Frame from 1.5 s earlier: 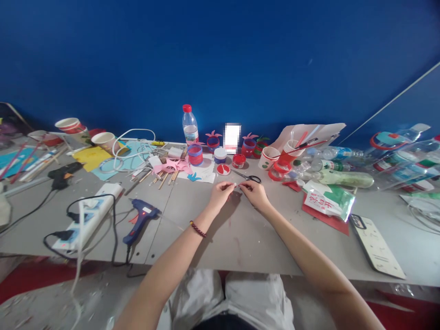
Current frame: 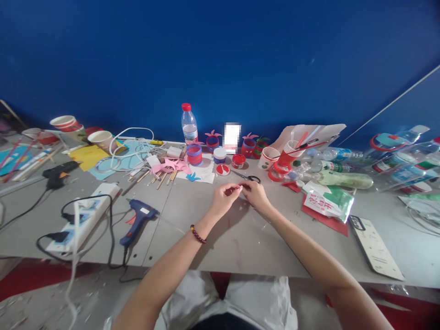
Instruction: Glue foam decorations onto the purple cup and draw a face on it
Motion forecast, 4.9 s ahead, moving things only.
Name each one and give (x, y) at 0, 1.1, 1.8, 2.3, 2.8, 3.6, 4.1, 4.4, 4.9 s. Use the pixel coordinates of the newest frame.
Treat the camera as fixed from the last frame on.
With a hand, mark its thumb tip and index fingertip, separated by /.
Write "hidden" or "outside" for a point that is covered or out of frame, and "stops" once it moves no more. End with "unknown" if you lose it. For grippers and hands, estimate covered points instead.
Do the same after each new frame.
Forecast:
blue hot glue gun: (141, 214) (141, 214) (141, 212) (145, 197) (246, 177) (271, 174) (253, 187) (258, 186) (256, 180)
small white foam piece: (241, 187) (239, 187) (239, 187) (239, 187) hidden hidden hidden hidden (241, 211)
right hand: (242, 189)/(237, 187) (167, 227)/(160, 224) (123, 234)/(125, 240) (142, 224)/(140, 229) (241, 200)/(230, 201) (265, 195)/(255, 186) (248, 210)/(238, 208) (252, 212)/(242, 211) (252, 207)/(241, 201)

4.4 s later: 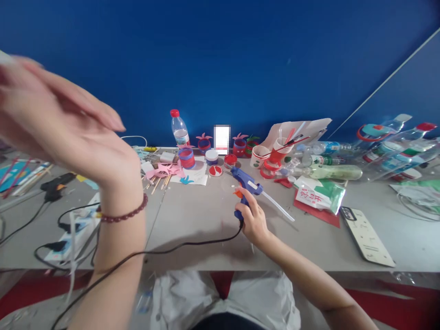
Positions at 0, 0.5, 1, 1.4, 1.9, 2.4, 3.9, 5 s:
blue hot glue gun: (246, 184) (246, 179) (239, 181) (237, 184) (232, 178) (242, 186) (242, 192) (242, 192)
small white foam piece: hidden (230, 209) hidden hidden hidden (233, 214) (215, 190) (230, 204)
right hand: (242, 209)/(233, 209) (244, 205)/(233, 200) (239, 208)/(227, 187) (240, 211)/(228, 187) (239, 205)/(227, 192) (237, 193)/(230, 190) (239, 196)/(237, 203) (231, 203)/(233, 201)

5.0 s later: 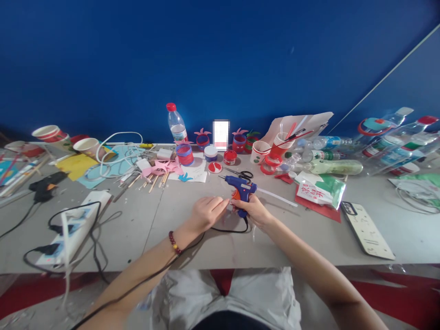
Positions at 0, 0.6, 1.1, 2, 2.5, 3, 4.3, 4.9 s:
small white foam piece: (230, 202) (229, 202) (227, 200) (212, 187) stops
left hand: (227, 206)/(228, 204) (230, 203)/(227, 205) (227, 200)/(223, 203) (212, 188)/(210, 190) stops
right hand: (231, 201)/(233, 198) (229, 200)/(233, 197) (231, 197)/(233, 196) (235, 193)/(233, 203) (234, 193)/(233, 203) (231, 196)/(233, 204) stops

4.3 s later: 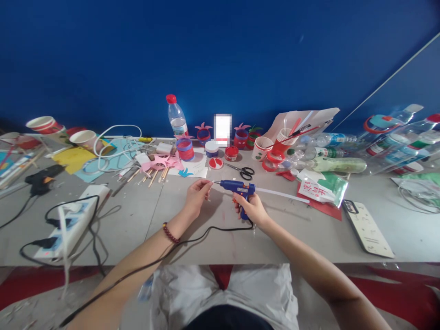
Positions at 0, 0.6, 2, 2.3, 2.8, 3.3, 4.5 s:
small white foam piece: (212, 182) (213, 182) (213, 182) (212, 182) (212, 182) (212, 183) (203, 178)
left hand: (214, 183)/(209, 186) (214, 183)/(209, 186) (214, 183)/(209, 186) (214, 182)/(209, 185) (214, 182)/(209, 186) (214, 183)/(210, 186) (203, 177)/(200, 181)
right hand: (233, 193)/(234, 202) (232, 193)/(235, 203) (232, 194)/(236, 205) (232, 194)/(236, 204) (232, 195)/(236, 205) (232, 195)/(235, 205) (241, 181)/(236, 199)

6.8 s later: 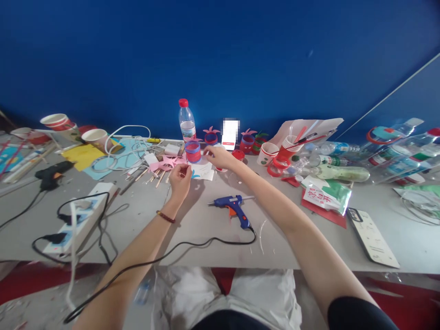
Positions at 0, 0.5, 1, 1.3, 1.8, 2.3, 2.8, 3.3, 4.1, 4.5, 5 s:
purple and red decorated cup: (193, 151) (193, 152) (211, 163) (216, 173) (218, 180) (218, 180) (219, 181) (220, 180) (215, 181) stops
small white foam piece: (190, 165) (189, 165) (203, 174) (208, 177) (211, 178) (213, 179) (212, 178) (212, 178) hidden hidden hidden
left hand: (190, 167)/(189, 169) (189, 167)/(189, 168) (200, 176)/(202, 176) (205, 181)/(207, 180) (207, 183)/(211, 181) (210, 185)/(213, 183) (208, 186)/(213, 182) (209, 185)/(215, 182) (210, 175)/(210, 171) (213, 177)/(214, 178) (213, 177)/(213, 178)
right hand: (207, 157)/(204, 156) (195, 149)/(195, 150) (217, 156)/(218, 160) (223, 166)/(224, 169) (223, 170)/(223, 173) stops

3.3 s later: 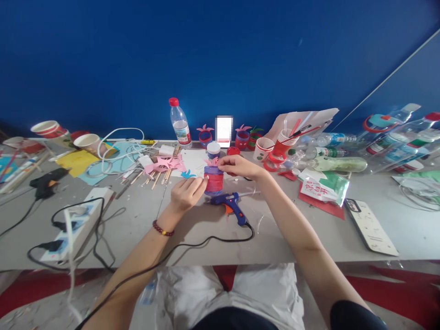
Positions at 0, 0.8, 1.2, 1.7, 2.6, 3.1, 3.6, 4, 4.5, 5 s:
left hand: (204, 184)/(209, 181) (204, 174)/(205, 170) (208, 175)/(210, 177) (208, 176)/(209, 176) stops

